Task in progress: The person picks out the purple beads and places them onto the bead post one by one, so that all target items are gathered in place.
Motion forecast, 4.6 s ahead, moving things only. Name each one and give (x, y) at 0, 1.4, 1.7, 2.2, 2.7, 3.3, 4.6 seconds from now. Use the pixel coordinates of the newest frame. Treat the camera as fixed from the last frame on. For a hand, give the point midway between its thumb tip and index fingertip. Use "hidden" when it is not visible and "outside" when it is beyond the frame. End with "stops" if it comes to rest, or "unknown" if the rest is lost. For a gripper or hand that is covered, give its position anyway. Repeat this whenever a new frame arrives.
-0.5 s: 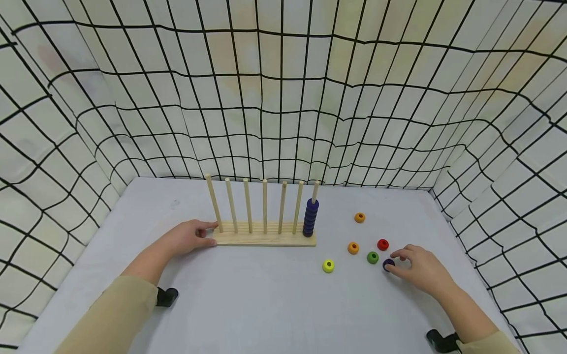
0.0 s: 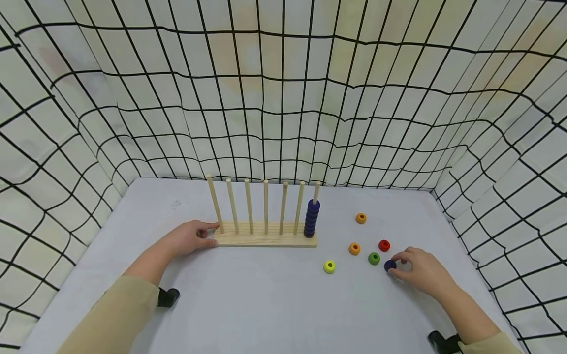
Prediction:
dark purple bead: (390, 265) (391, 259) (389, 256) (385, 250) (376, 243) (364, 235) (349, 215)
right hand: (378, 267) (379, 260) (378, 257) (374, 251) (365, 245) (352, 236) (338, 216)

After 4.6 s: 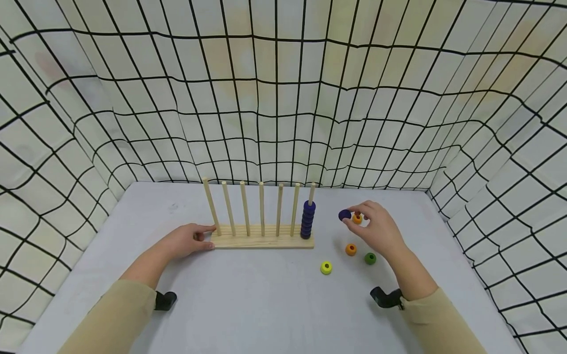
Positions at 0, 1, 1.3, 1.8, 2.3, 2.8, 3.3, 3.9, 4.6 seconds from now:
dark purple bead: (345, 215) (333, 199) (328, 191) (322, 184) (318, 183) (314, 183) (313, 184) (313, 185) (310, 195)
right hand: (334, 217) (322, 200) (317, 192) (312, 185) (308, 184) (301, 183) stops

